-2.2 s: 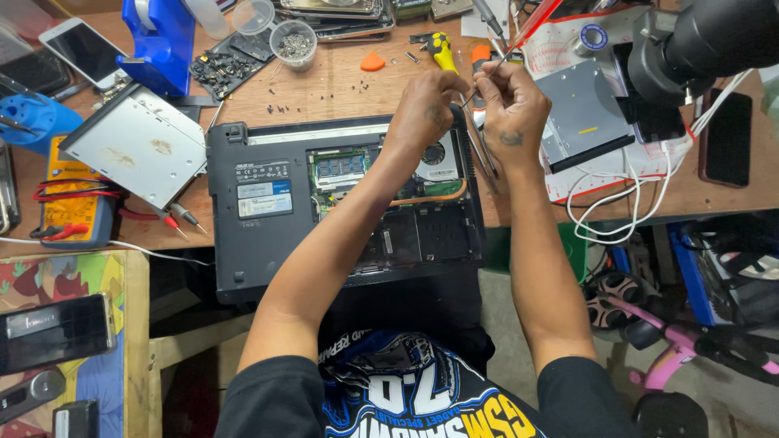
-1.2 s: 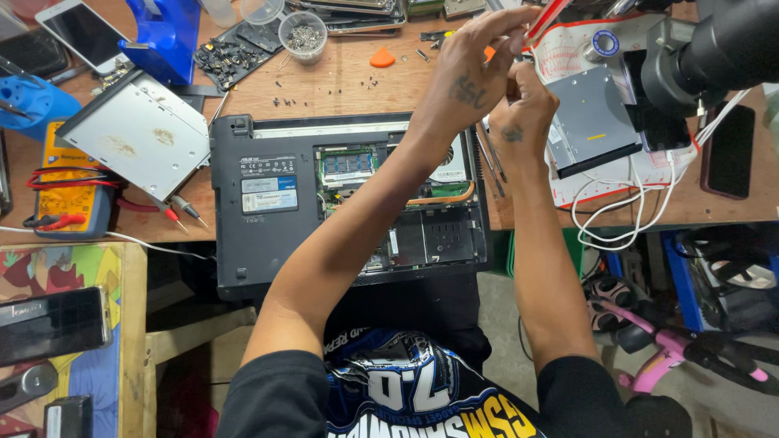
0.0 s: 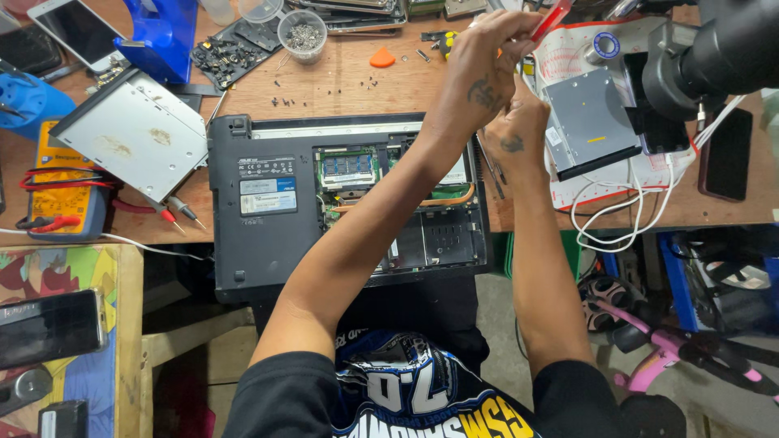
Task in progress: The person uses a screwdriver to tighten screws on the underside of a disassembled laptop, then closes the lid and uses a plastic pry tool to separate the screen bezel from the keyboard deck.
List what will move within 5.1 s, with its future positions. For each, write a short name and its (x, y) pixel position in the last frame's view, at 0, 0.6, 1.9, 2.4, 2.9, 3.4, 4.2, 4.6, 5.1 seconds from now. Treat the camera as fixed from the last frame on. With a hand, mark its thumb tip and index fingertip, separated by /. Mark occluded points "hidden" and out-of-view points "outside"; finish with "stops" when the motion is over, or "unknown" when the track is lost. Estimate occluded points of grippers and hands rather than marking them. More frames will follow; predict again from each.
red-handled screwdriver: (526, 46) (512, 57) (513, 56) (508, 55) (510, 60) (515, 57) (516, 57) (547, 47) (538, 51)
left hand: (534, 36)/(542, 18) (538, 69)/(520, 47) (504, 63)/(501, 61) (507, 81)/(502, 64) (504, 66)/(495, 62) (494, 77)/(504, 65) (497, 75)/(494, 64) (469, 71)/(480, 63) (458, 100)/(473, 95)
right hand: (480, 100)/(491, 85) (488, 87)/(499, 95) (482, 88)/(489, 86) (501, 80)/(493, 78) (497, 83)/(494, 84) (485, 85)/(489, 79) (496, 89)/(491, 78) (509, 77)/(510, 65) (505, 79)/(505, 67)

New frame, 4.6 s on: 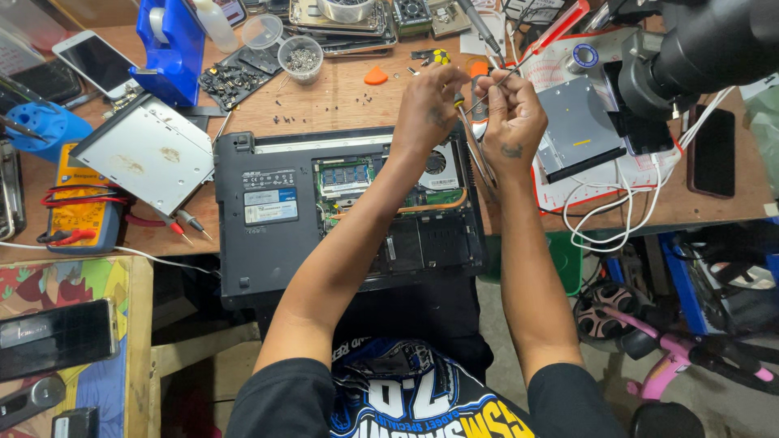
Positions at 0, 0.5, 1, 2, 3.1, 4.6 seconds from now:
red-handled screwdriver: (526, 58) (519, 63) (532, 60) (520, 63) (485, 72) (528, 245)
left hand: (455, 84)/(465, 76) (447, 112)/(461, 106) (458, 99)/(457, 104) (449, 112)/(459, 94) (346, 102)/(345, 107) (432, 234)/(442, 224)
right hand: (493, 87)/(493, 77) (489, 90)/(489, 78) (497, 89)/(499, 78) (488, 89)/(489, 77) (454, 115)/(460, 98) (493, 262)/(507, 256)

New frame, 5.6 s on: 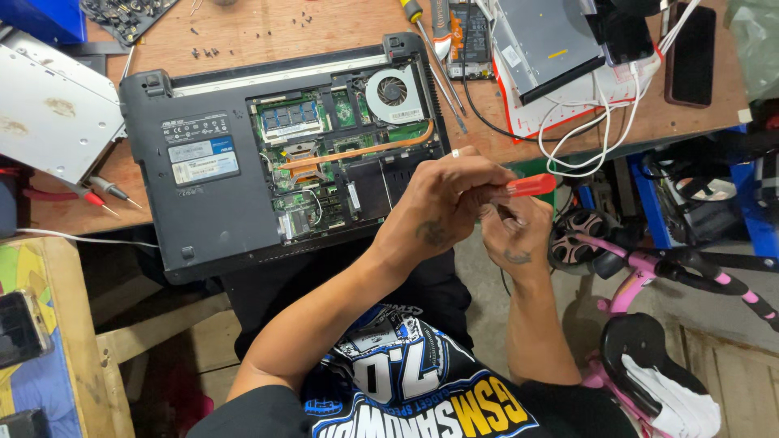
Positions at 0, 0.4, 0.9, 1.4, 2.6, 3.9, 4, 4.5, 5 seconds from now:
red-handled screwdriver: (502, 191) (507, 184) (501, 184) (503, 180) (508, 172) (550, 177) (558, 175) (539, 127) (459, 67)
left hand: (499, 188)/(513, 170) (504, 196)/(501, 180) (499, 194)/(510, 180) (503, 193)/(493, 178) (506, 186)/(502, 166) (453, 196)/(453, 195) (450, 194)/(451, 194) (317, 88)/(317, 86) (214, 56)/(208, 52)
right hand: (485, 202)/(486, 193) (480, 206)/(480, 195) (480, 190)/(488, 189) (476, 192)/(484, 184) (473, 191)/(481, 173) (489, 187)/(501, 171) (492, 184)/(506, 170) (460, 143)/(473, 131) (382, 99)/(391, 82)

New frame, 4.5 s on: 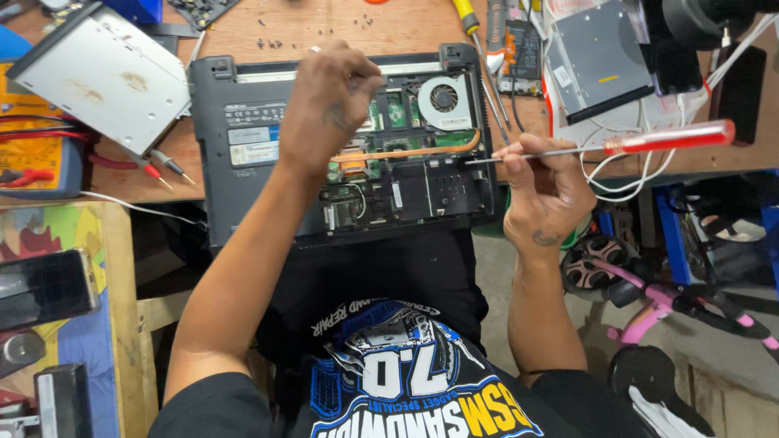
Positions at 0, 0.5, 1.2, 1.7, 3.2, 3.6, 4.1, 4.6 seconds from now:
red-handled screwdriver: (594, 148) (527, 82) (557, 66) (564, 75) (418, 109) (438, 120) (431, 150) (412, 160)
left hand: (373, 85)/(373, 83) (270, 42)/(265, 38) (276, 41)/(266, 41) (294, 99)/(288, 94) (275, 167)/(270, 155) (308, 164)/(305, 150) (307, 163)/(306, 154) (306, 158)/(303, 148)
right hand: (511, 154)/(525, 145) (443, 103)/(455, 88) (475, 88)/(488, 76) (477, 101)/(490, 75) (368, 130)/(381, 122) (394, 144)/(402, 133) (394, 163)/(393, 155) (380, 167)/(383, 158)

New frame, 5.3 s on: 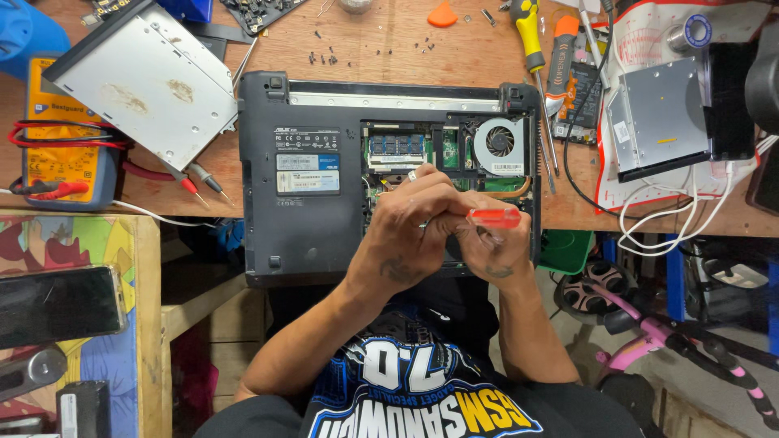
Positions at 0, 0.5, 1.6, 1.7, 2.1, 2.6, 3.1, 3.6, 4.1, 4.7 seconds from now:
red-handled screwdriver: (470, 218) (467, 216) (477, 204) (475, 208) (478, 201) (491, 199) (553, 191) (603, 191) (578, 186) (555, 166)
left hand: (480, 213)/(471, 209) (502, 224)/(470, 200) (466, 221)/(476, 203) (481, 220)/(466, 208) (466, 215)/(479, 198) (477, 209)/(470, 183) (428, 213)/(449, 195) (419, 182)/(424, 181) (322, 36)/(310, 36) (301, 42)/(303, 43)
right hand: (453, 212)/(454, 205) (447, 224)/(450, 208) (456, 228)/(458, 204) (448, 223)/(454, 207) (456, 215)/(454, 204) (452, 209)/(457, 204) (485, 203)/(497, 195) (513, 198)/(528, 193) (500, 195)/(515, 187) (485, 178)/(497, 174)

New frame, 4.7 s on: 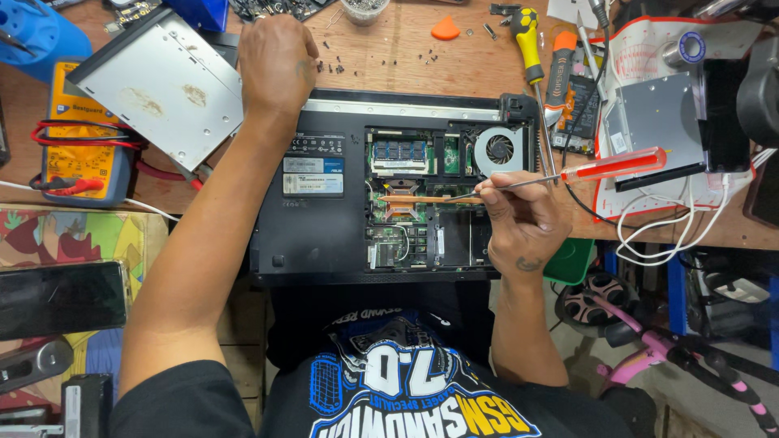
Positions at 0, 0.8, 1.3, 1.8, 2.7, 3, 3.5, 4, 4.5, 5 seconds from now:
red-handled screwdriver: (554, 178) (608, 126) (601, 112) (615, 126) (655, 163) (655, 164) (655, 171) (646, 125) (592, 90) (579, 88)
left hand: (310, 56)/(312, 56) (391, 214)/(397, 198) (355, 208)/(356, 197) (377, 204)/(377, 192) (424, 221)/(428, 211) (426, 225)/(430, 213) (425, 224)/(430, 214) (431, 229)/(437, 216) (426, 225)/(432, 211) (466, 186)/(481, 162)
right hand: (486, 188)/(498, 184) (525, 135)/(543, 111) (524, 121)/(539, 110) (544, 126)/(558, 115) (587, 154)/(602, 147) (588, 153)/(601, 150) (589, 160)/(601, 155) (586, 124)/(600, 115) (545, 99)/(555, 98) (538, 94)/(546, 93)

